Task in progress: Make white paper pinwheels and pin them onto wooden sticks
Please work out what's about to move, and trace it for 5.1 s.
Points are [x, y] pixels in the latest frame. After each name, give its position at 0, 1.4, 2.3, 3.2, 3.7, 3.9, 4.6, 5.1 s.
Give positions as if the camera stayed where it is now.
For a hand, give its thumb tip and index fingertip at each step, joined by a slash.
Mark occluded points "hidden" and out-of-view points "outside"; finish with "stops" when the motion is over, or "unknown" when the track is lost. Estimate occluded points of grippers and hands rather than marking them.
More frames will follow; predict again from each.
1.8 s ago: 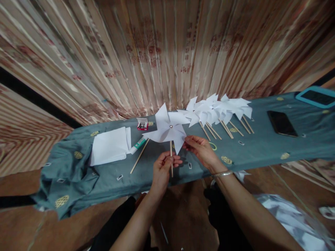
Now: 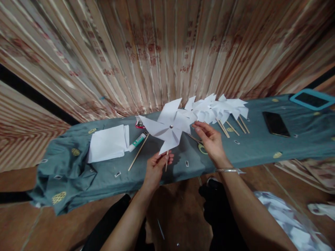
right hand: [195, 128]/[194, 125] [182, 143]/[179, 150] [196, 131]/[195, 133] [186, 140]/[180, 144] [188, 137]/[185, 142] [185, 141]/[182, 145] [170, 162]/[167, 167] [202, 129]/[203, 123]

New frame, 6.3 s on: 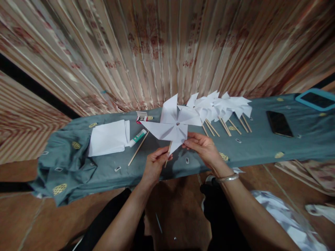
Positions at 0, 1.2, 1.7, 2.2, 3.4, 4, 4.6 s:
right hand: [183, 142]/[183, 137] [206, 125]/[209, 117] [193, 134]/[193, 128] [192, 135]/[192, 129] [195, 133]/[196, 130] [188, 140]/[188, 135] [202, 130]/[201, 128]

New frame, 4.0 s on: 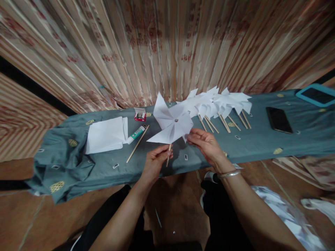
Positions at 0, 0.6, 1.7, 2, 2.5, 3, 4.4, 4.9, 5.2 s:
white paper pinwheel on a wooden stick: [176, 121] [177, 121] [175, 123] [175, 113] [174, 111] [172, 109] [160, 105] [167, 99] [181, 95]
left hand: [174, 152]/[172, 146] [175, 152]/[172, 149] [175, 147]/[173, 143] [178, 142]/[175, 140] [177, 138]/[175, 136] [174, 135]/[172, 133] [170, 128]/[168, 127] [171, 129]/[168, 125] [171, 131]/[168, 127]
right hand: [187, 137]/[187, 131] [200, 126]/[199, 124] [185, 128]/[186, 128] [183, 128]/[183, 129] [182, 123]/[182, 124] [180, 119]/[181, 122] [167, 138]/[166, 140] [177, 129]/[177, 133] [190, 123]/[190, 128]

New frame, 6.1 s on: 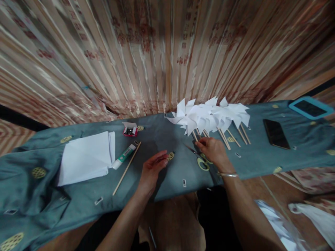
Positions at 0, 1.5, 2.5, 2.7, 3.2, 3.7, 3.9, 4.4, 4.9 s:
square white paper sheet: [85, 156] [85, 156] [85, 156] [85, 156] [86, 161] [81, 161] [71, 172] [147, 163] [164, 174]
left hand: [169, 160]/[166, 152] [151, 193]/[163, 193] [171, 214]/[175, 212] [180, 231]/[181, 236] [185, 242]/[191, 248] [186, 241]/[191, 250] [182, 234]/[186, 240] [141, 206]/[143, 192] [151, 189]/[156, 183]
right hand: [196, 142]/[198, 146] [155, 162]/[155, 161] [32, 222]/[42, 222] [87, 180]/[90, 175] [89, 179]/[92, 171] [85, 174]/[97, 175] [79, 171]/[97, 175] [166, 181]/[162, 177] [179, 190]/[175, 187]

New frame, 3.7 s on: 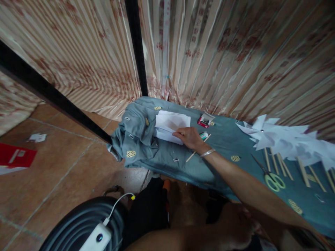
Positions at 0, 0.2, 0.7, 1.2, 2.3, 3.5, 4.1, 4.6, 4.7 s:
square white paper sheet: [171, 123] [171, 127] [243, 146] [236, 165] [230, 159] [231, 161] stops
left hand: [258, 225]/[268, 234] [253, 218]/[262, 224] [230, 174]/[232, 166] [221, 170]/[223, 169] [225, 186]/[231, 170] [225, 185]/[227, 169] [218, 179]/[216, 164] stops
right hand: [174, 133]/[177, 139] [184, 128]/[190, 137] [264, 168]/[257, 163] [252, 185]/[245, 180] [244, 163]/[242, 157] [232, 168]/[228, 170] [253, 177]/[249, 177] [261, 181]/[255, 180] [262, 182]/[256, 180]

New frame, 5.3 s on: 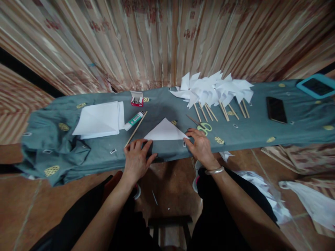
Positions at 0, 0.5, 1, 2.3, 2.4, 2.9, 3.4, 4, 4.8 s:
square white paper sheet: [166, 132] [167, 129] [162, 142] [167, 140] [170, 139] [167, 138] [163, 137] stops
left hand: [155, 153]/[152, 141] [154, 151]/[150, 136] [155, 145]/[163, 132] [165, 155]/[169, 155] [162, 153]/[167, 153] [154, 147]/[155, 143] [152, 148]/[154, 137] [163, 157]/[166, 143] [165, 159]/[166, 144]
right hand: [185, 137]/[184, 136] [187, 135]/[188, 136] [178, 150]/[175, 150] [184, 142]/[177, 139] [187, 142]/[181, 140] [182, 137]/[179, 139] [173, 132]/[171, 133] [168, 132]/[167, 132] [166, 138]/[168, 128]

